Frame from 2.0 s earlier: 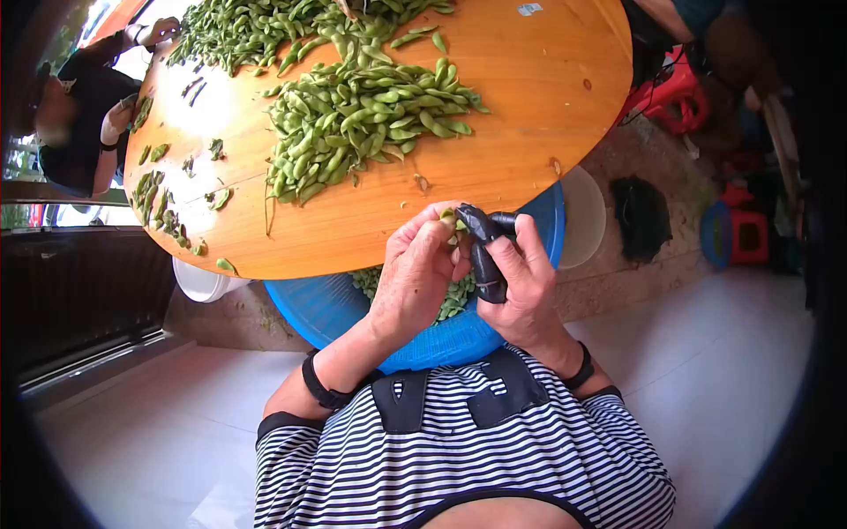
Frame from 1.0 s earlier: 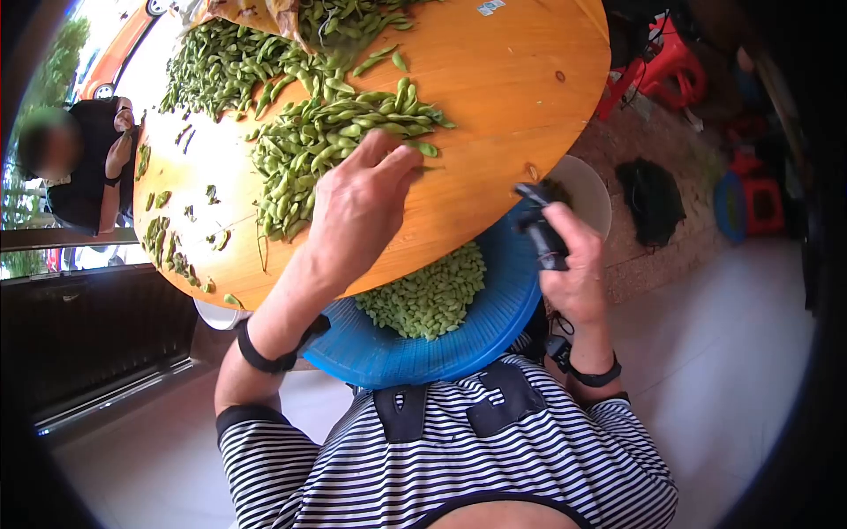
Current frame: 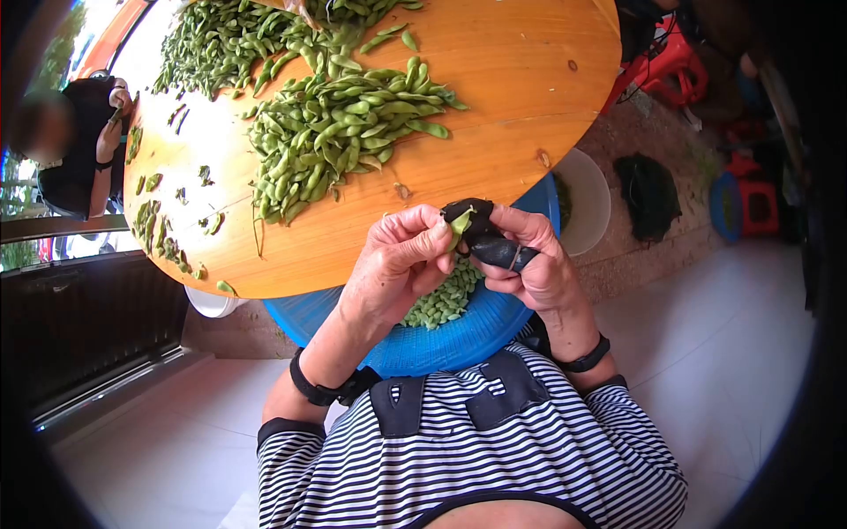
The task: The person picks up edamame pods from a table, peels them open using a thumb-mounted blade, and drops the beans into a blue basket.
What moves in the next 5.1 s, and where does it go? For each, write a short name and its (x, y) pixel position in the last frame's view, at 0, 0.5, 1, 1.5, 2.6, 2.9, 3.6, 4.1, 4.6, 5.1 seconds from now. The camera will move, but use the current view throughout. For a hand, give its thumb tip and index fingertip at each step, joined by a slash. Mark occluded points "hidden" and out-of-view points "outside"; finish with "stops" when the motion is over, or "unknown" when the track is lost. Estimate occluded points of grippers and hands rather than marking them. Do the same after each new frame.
green edamame pod: (461, 224) (454, 226) (444, 227) (445, 240) hidden hidden hidden hidden hidden hidden
green edamame pod: (431, 128) (431, 128) (431, 128) (431, 128) (464, 154) (491, 193) (473, 205) hidden hidden hidden
green edamame pod: hidden hidden hidden hidden hidden (397, 140) (397, 140) (401, 135) (459, 205) (449, 223)
left hand: (444, 228)/(446, 237) (457, 232)/(445, 228) (439, 237)/(450, 243) (432, 249)/(443, 231) (443, 156)/(454, 146) (477, 200)/(476, 205) (467, 224)/(464, 226) (393, 151)/(395, 134) (455, 226)/(445, 213) (440, 245)/(431, 236)
right hand: (497, 251)/(464, 225) (498, 264)/(477, 230) (495, 265)/(468, 229) (491, 273)/(468, 234) (546, 202)/(541, 171) (511, 199)/(512, 170) (502, 240)/(476, 231) (612, 241)/(611, 208) (509, 251)/(480, 213) (492, 268)/(461, 223)

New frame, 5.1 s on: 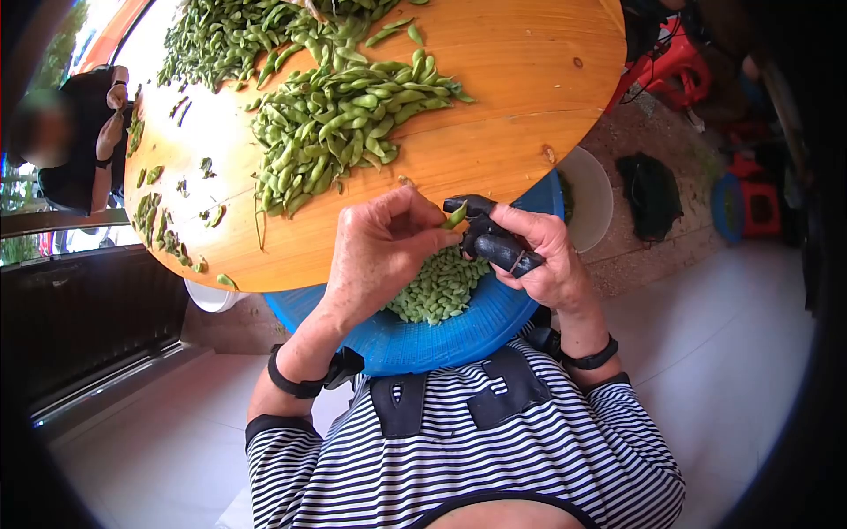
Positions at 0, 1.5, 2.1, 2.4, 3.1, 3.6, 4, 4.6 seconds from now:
green edamame pod: hidden hidden hidden (441, 118) (462, 189) (463, 205) (465, 205) (469, 217)
left hand: (446, 239)/(437, 229) (436, 226)/(444, 213) (414, 117)/(413, 105) (419, 134)/(419, 125) (438, 208)/(436, 209) (446, 214)/(450, 225) (440, 223)/(439, 215) (449, 230)/(466, 231)
right hand: (498, 263)/(467, 217) (488, 258)/(472, 218) (628, 229)/(624, 195) (570, 218)/(555, 173) (498, 227)/(468, 206) (506, 242)/(471, 220) (508, 247)/(480, 208) (510, 243)/(480, 218)

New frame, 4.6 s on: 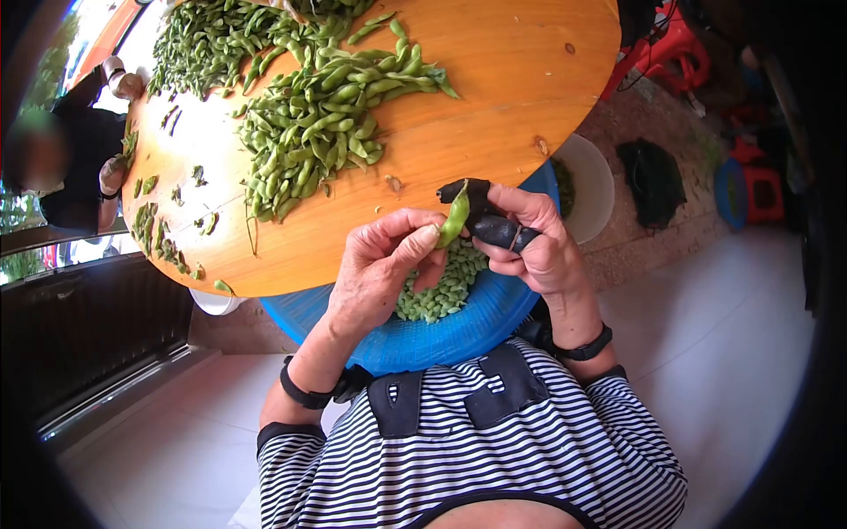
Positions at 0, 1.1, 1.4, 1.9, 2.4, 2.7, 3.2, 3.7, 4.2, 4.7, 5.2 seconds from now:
green edamame pod: (455, 217) (428, 204) (451, 218) (453, 218) (450, 239) (436, 230) (447, 218) (443, 223) (459, 212) hidden hidden
green edamame pod: hidden hidden hidden hidden hidden hidden hidden hidden hidden (370, 153) (424, 169)
left hand: (434, 231)/(452, 230) (421, 210)/(429, 195) (440, 233)/(434, 219) (441, 231)/(438, 218) (438, 245)/(436, 237) (452, 239)/(443, 231) (438, 211)/(464, 215) (436, 222)/(460, 203) (435, 228)/(462, 215) (361, 135)/(359, 127) (410, 183)/(408, 173)
right hand: (499, 242)/(466, 217) (498, 249)/(461, 222) (497, 251)/(461, 221) (497, 266)/(467, 227) (491, 256)/(460, 232) (488, 257)/(454, 233) (490, 260)/(472, 213) (484, 261)/(469, 219) (505, 255)/(480, 210) (648, 235)/(644, 200) (499, 239)/(463, 195)

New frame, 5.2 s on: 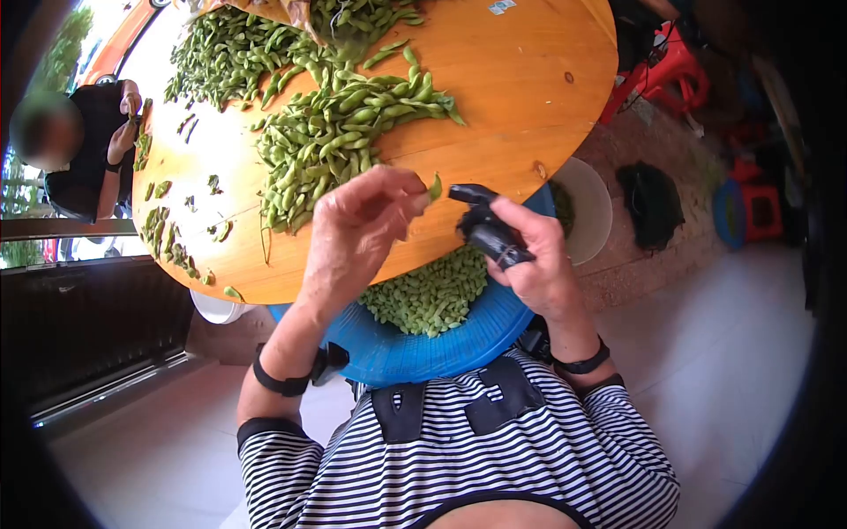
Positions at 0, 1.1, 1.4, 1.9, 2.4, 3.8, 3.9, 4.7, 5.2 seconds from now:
green edamame pod: (434, 189) (462, 239) (482, 226) hidden hidden hidden hidden hidden hidden
green edamame pod: hidden hidden hidden hidden (449, 195) (449, 226) (450, 221) (442, 232) (472, 241)
left hand: (421, 202)/(420, 193) (447, 245)/(453, 239) (453, 239)/(460, 232) (349, 177)/(371, 155) (436, 201)/(441, 193) (436, 230)/(436, 215) (440, 235)/(441, 209) (435, 229)/(458, 238) (459, 256)/(484, 229)
right hand: (500, 255)/(468, 214) (502, 259)/(474, 234) (532, 267)/(495, 220) (633, 238)/(633, 206) (494, 243)/(470, 199) (485, 265)/(470, 234) (484, 261)/(469, 231) (485, 278)/(467, 238) (513, 267)/(497, 236)

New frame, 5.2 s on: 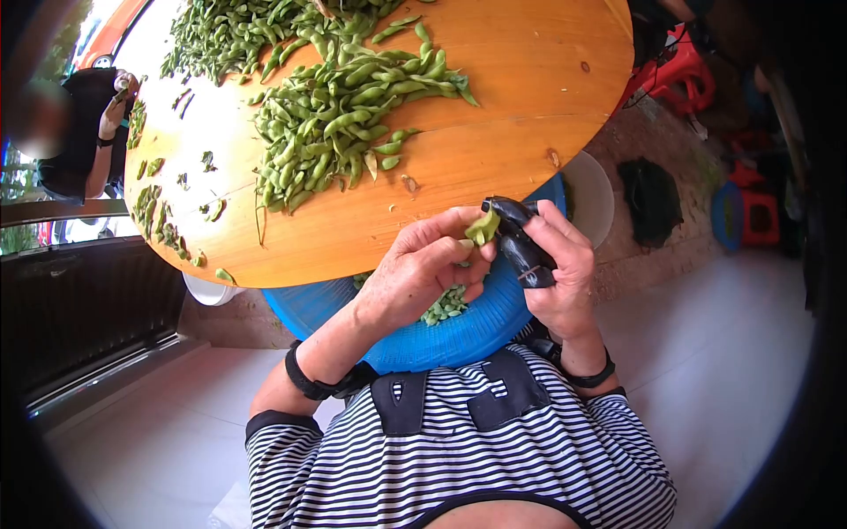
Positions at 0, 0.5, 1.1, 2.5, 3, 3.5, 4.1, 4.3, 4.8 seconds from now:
green edamame pod: (483, 227) (480, 233) (567, 210) hidden hidden hidden hidden hidden hidden
short green edamame pod: (388, 148) (388, 148) (388, 148) (457, 199) (462, 229) hidden hidden hidden hidden
short green edamame pod: (390, 161) (390, 161) (390, 161) (390, 161) (390, 161) (390, 161) (396, 168) (416, 169) (468, 197)
left hand: (469, 243)/(496, 216) (479, 242)/(498, 248) (469, 330)/(480, 324) (443, 212)/(440, 196) (471, 241)/(457, 204) (435, 239)/(456, 203) (386, 174)/(394, 161) (411, 170)/(418, 159) (448, 210)/(442, 166)
right hand: (524, 257)/(510, 224) (515, 263)/(500, 220) (599, 246)/(595, 217) (509, 242)/(474, 215) (506, 262)/(480, 230) (476, 282)/(462, 238) (642, 243)/(639, 208) (602, 237)/(597, 202) (507, 241)/(476, 217)

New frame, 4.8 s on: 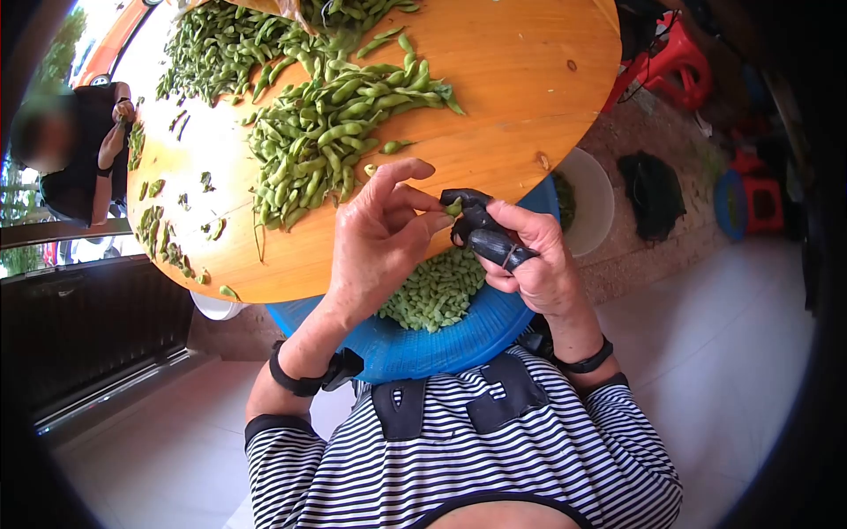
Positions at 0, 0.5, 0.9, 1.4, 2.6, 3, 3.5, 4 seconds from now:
short green edamame pod: (454, 208) (461, 236) (451, 234) (446, 235) hidden hidden hidden hidden
yellowish edamame pod: (372, 171) (372, 171) (372, 171) (372, 171) (458, 214) (458, 233) hidden hidden
left hand: (437, 221)/(429, 178) (451, 240)/(460, 204) (456, 248)/(454, 218) (437, 244)/(458, 215) (442, 229)/(438, 223) (444, 230)/(435, 215) (426, 281)/(436, 271) (499, 187)/(518, 152)
right hand: (497, 248)/(464, 227) (511, 256)/(481, 238) (492, 270)/(472, 237) (483, 268)/(468, 234) (502, 259)/(465, 233) (497, 280)/(467, 251) (535, 252)/(520, 221) (660, 219)/(673, 176)

